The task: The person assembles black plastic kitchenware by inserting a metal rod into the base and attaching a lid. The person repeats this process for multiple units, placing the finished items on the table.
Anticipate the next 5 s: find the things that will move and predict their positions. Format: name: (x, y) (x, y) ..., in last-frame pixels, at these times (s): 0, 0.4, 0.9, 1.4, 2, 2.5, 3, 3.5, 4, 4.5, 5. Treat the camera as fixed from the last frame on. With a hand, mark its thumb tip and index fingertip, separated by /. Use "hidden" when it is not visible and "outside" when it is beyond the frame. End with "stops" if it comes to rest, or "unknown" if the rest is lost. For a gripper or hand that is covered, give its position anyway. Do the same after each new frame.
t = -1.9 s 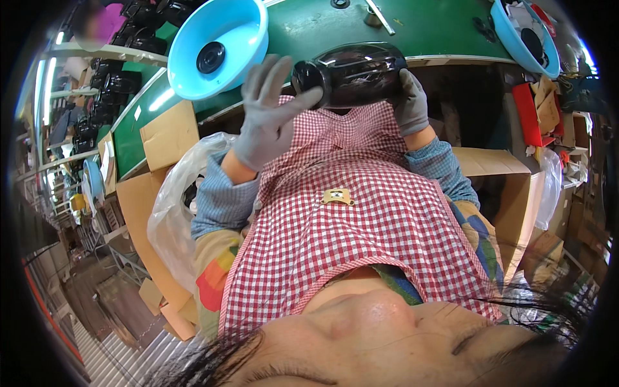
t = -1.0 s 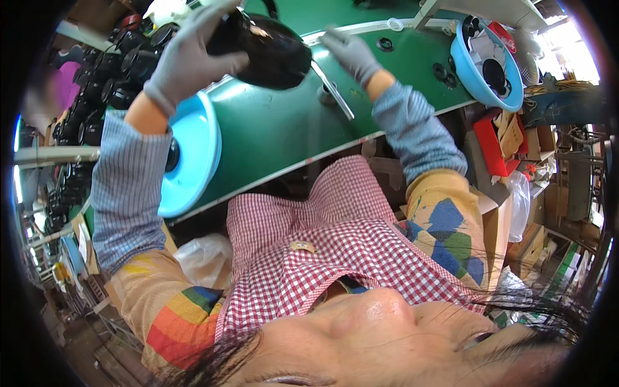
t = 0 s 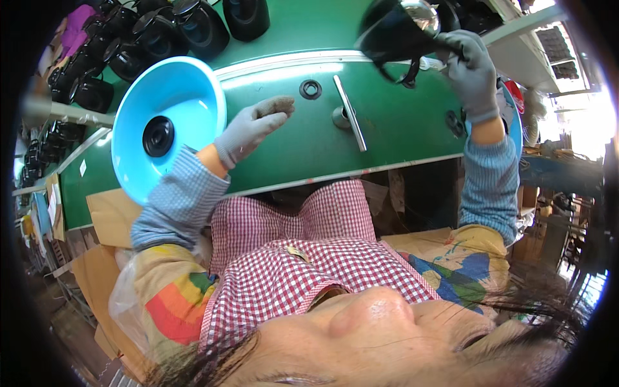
black plastic thermos jug: (399, 34) (283, 209) (213, 241) (221, 187) (278, 209) (289, 240) (294, 233) (289, 222) (293, 230) (294, 235) (289, 233)
round black base cap: hidden hidden hidden hidden (435, 263) (335, 249) (354, 225) (343, 218) (348, 235) stops
left hand: (285, 115)/(293, 102) (260, 204)/(292, 189) (246, 215)/(260, 226) (232, 194)/(250, 201) (259, 195)/(279, 193) (264, 208)/(284, 201) (255, 231)/(257, 200) (241, 213)/(265, 201) (241, 214)/(264, 200) (252, 221)/(269, 207) (249, 213)/(260, 200)
right hand: (444, 50)/(444, 41) (331, 267)/(328, 265) (452, 249)/(455, 241) (401, 236)/(419, 245) (424, 287)/(451, 244) (332, 279)/(336, 224) (354, 218)/(329, 200) (359, 254)/(355, 206) (337, 247)/(345, 195) (348, 240)/(338, 193) (358, 238)/(341, 194)

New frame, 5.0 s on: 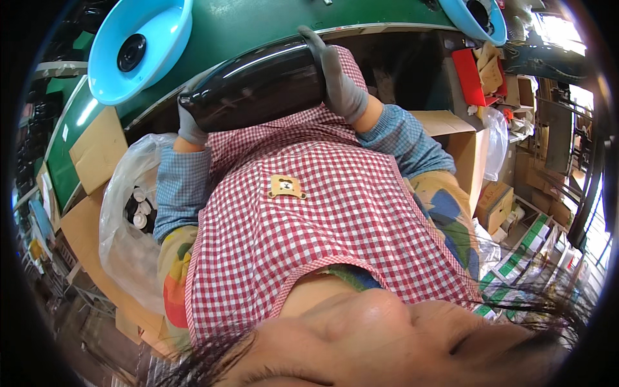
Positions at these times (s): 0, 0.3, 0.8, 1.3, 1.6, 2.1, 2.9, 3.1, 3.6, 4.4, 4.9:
black plastic thermos jug: (254, 87) (262, 89) (260, 89) (244, 85) (271, 105) (271, 99) (272, 98) (250, 71) (287, 98) (293, 135) (293, 135)
round black base cap: (319, 71) (320, 73) (323, 74) (305, 71) hidden hidden hidden (228, 36) (286, 72) (291, 120) (291, 120)
metal T-handle wrench: hidden hidden hidden hidden hidden hidden hidden hidden hidden (286, 68) (293, 88)
left hand: (213, 85)/(224, 72) (216, 84)/(222, 70) (217, 85)/(236, 71) (182, 68)/(203, 67) (265, 86)/(261, 67) (272, 123)/(270, 95) (222, 102)/(242, 121) (233, 107)/(235, 96) (275, 138)/(264, 119) (250, 69)/(251, 58) (259, 86)/(258, 88)
right hand: (325, 56)/(301, 30) (299, 72)/(292, 41) (313, 41)/(292, 35) (298, 51)/(279, 35) (272, 66)/(256, 50) (290, 117)/(276, 96) (287, 113)/(263, 70) (303, 111)/(282, 75) outside (311, 66)/(292, 56) (325, 101)/(292, 64)

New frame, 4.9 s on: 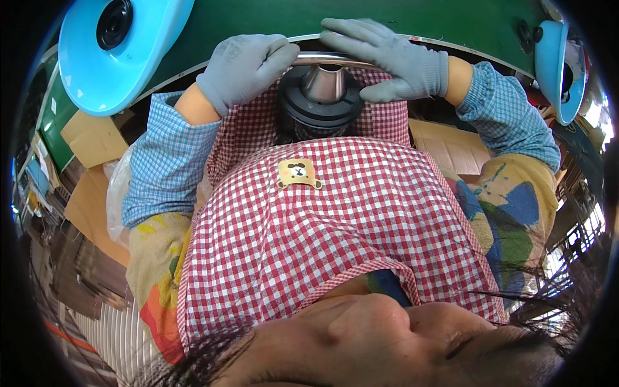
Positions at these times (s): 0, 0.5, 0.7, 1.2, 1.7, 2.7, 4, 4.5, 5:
black plastic thermos jug: (317, 116) (317, 116) (317, 116) (317, 116) (317, 116) (317, 116) (296, 92) (335, 79) (255, 78)
metal T-handle wrench: (325, 66) (306, 67) (269, 49) (294, 54) (304, 74) (236, 95) outside stops
left hand: (282, 56)/(280, 56) (261, 44)/(274, 16) (381, 126)/(377, 96) (335, 149)/(324, 140) (284, 94)/(285, 60) (317, 49)/(309, 63) (142, 174)/(136, 170) (127, 169)/(117, 169) (158, 183)/(135, 144)
right hand: (361, 91)/(329, 36) (357, 21)/(294, 21) outside (304, 57)/(292, 47) (321, 83)/(336, 51) (261, 143)/(214, 99) (299, 144)/(265, 129) (372, 105)/(348, 97) (280, 48)/(251, 43)

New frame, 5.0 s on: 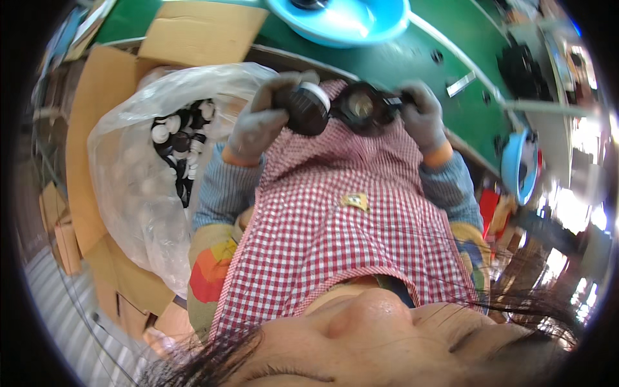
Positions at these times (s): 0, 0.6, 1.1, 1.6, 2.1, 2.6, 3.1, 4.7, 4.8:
black plastic thermos jug: (365, 108) (384, 137) (382, 150) (385, 146) (386, 148) (385, 144) (376, 145) (369, 141) (369, 141)
black lid with white stopper: (306, 107) (354, 108) (341, 120) (350, 111) (351, 112) (359, 107) (362, 118) (343, 109) (343, 109)
left hand: (282, 119)/(297, 77) (354, 128)/(360, 86) (353, 126)/(350, 112) (359, 115)/(354, 98) (364, 105)/(359, 104) (366, 123)/(358, 86) (354, 138)/(374, 97) (341, 135)/(347, 92) (338, 137)/(349, 92)
right hand: (406, 102)/(399, 90) (398, 117)/(400, 107) (391, 121)/(392, 114) (395, 120)/(395, 112) (395, 121)/(396, 111) (397, 120)/(397, 112) (400, 129)/(398, 118) (380, 120)/(381, 109) (381, 120)/(381, 109)

